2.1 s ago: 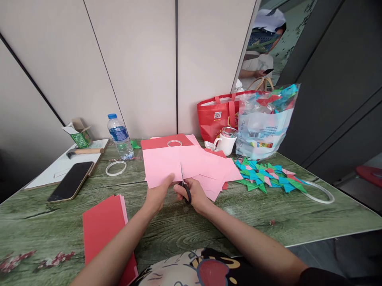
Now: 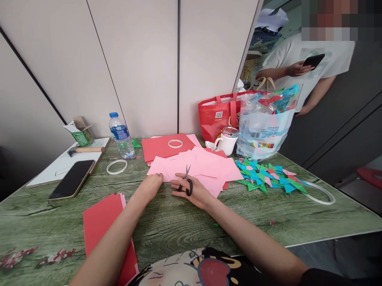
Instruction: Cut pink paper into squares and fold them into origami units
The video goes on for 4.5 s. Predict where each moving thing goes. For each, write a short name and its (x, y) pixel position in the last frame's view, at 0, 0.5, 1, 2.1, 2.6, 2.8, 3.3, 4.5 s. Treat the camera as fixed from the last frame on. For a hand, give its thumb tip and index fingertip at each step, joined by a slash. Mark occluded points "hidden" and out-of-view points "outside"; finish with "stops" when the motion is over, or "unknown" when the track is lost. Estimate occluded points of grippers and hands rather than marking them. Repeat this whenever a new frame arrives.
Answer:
black-handled scissors: (187, 181) (195, 172) (199, 172) (200, 172) (196, 175) (196, 175) (202, 171) (192, 189)
pink paper sheet: (161, 168) (160, 157) (175, 170) (182, 171) (179, 169) (178, 171) (178, 165) (171, 191)
left hand: (157, 182)/(161, 182) (148, 164)/(151, 159) (158, 172)/(165, 162) (187, 192)/(176, 162) (185, 185)/(176, 176) (186, 189)/(177, 174) (176, 172)/(175, 161) (172, 175)/(173, 172)
right hand: (181, 177)/(178, 174) (193, 167)/(191, 168) (189, 171)/(192, 168) (186, 175)/(193, 168) (186, 175)/(186, 170) (183, 178)/(186, 170) (192, 170)/(195, 164) (185, 201)/(178, 193)

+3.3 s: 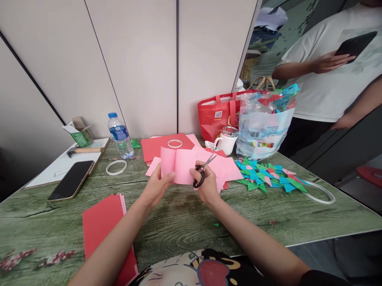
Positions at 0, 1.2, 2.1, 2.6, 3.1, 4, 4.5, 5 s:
black-handled scissors: (202, 171) (192, 190) (190, 181) (174, 203) (178, 194) stops
pink paper sheet: (178, 165) (171, 191) (161, 159) (149, 159) (163, 163) stops
left hand: (176, 172)/(175, 161) (171, 175)/(173, 172) (169, 167)/(163, 158) (160, 164)/(155, 158) (169, 171)/(167, 171) (171, 173)/(170, 174) stops
right hand: (192, 170)/(195, 164) (184, 202)/(178, 193) (178, 186)/(178, 168) (167, 222)/(164, 204) (167, 208)/(168, 196) (168, 207)/(167, 195) (168, 205)/(167, 195) (167, 204)/(168, 196)

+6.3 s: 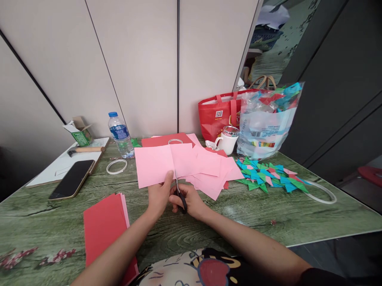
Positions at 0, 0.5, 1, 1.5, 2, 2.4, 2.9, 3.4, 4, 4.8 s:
black-handled scissors: (179, 193) (180, 191) (180, 191) (180, 191) (184, 190) stops
pink paper sheet: (165, 164) (167, 164) (166, 164) (167, 164) (170, 165) (171, 165) stops
left hand: (172, 172)/(171, 172) (173, 173)/(171, 171) (173, 172)/(172, 173) (173, 173)/(170, 169) (168, 170)/(162, 166) stops
right hand: (168, 199)/(172, 198) (170, 199)/(171, 191) (169, 197)/(171, 191) (170, 194)/(173, 194) (171, 192)/(174, 188) (172, 194)/(175, 187) (172, 195)/(175, 188) (172, 193)/(175, 188) stops

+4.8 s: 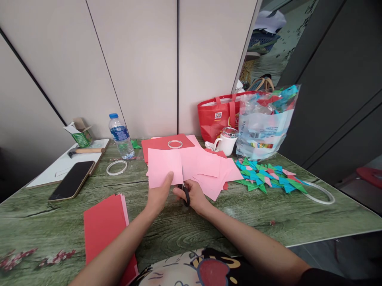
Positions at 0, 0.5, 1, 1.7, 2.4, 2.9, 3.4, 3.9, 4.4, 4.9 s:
black-handled scissors: (185, 189) (185, 189) (185, 188) (187, 186) (178, 193) (200, 171) (201, 177) (190, 185) (180, 194) (181, 193)
pink paper sheet: (173, 166) (173, 166) (173, 166) (174, 166) (155, 159) (177, 174) (185, 165) (165, 157) (162, 160) (166, 163)
left hand: (170, 173)/(164, 169) (170, 172)/(165, 168) (170, 172)/(164, 167) (171, 174)/(167, 170) (161, 166)/(156, 161) (174, 173)/(176, 174) (193, 193)/(190, 175) (166, 165)/(163, 159) (167, 168)/(167, 165) (172, 171)/(172, 173)
right hand: (172, 191)/(176, 189) (173, 190)/(177, 188) (173, 189)/(178, 189) (174, 187)/(181, 189) (171, 202)/(171, 198) (189, 172)/(191, 168) (193, 169)/(196, 169) (178, 184)/(179, 180) (171, 206)/(167, 195) (172, 205)/(168, 193)

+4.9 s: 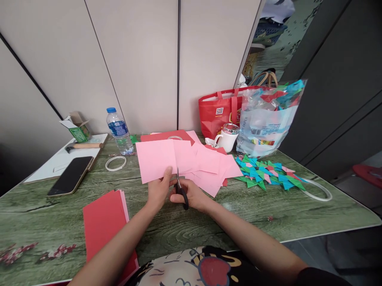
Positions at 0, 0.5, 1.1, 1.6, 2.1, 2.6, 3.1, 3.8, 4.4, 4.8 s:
pink paper sheet: (165, 159) (167, 160) (168, 160) (169, 160) (170, 161) stops
right hand: (171, 202)/(168, 190) (171, 199)/(168, 189) (170, 196)/(169, 190) (171, 197)/(169, 188) (171, 197)/(171, 186) (170, 194)/(171, 189) (171, 193)/(173, 190) (172, 192)/(175, 182) stops

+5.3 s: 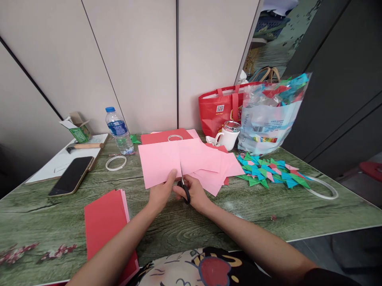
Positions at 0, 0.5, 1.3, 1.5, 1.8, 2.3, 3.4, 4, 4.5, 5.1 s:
black-handled scissors: (183, 184) (185, 184) (186, 183) (186, 183) (186, 183) (186, 182) (186, 181) (190, 175) (194, 172) (201, 169)
pink paper sheet: (172, 161) (173, 161) (176, 162) (176, 162) (176, 161) (174, 161) (165, 164) (170, 163) (176, 156) (182, 166)
left hand: (174, 171)/(174, 170) (175, 172)/(173, 168) (176, 171)/(172, 164) (176, 171)/(173, 165) (176, 172)/(172, 165) (178, 171)/(174, 166) (177, 171)/(173, 163) (178, 171)/(174, 164) (183, 175)/(182, 173) (181, 175)/(181, 170)
right hand: (171, 189)/(173, 183) (172, 189)/(177, 180) (174, 185)/(177, 183) (174, 184)/(177, 183) (174, 185)/(176, 182) (174, 185)/(178, 184) (174, 185)/(180, 183) (179, 178)/(182, 172) (184, 172)/(188, 172) (192, 167)/(196, 163)

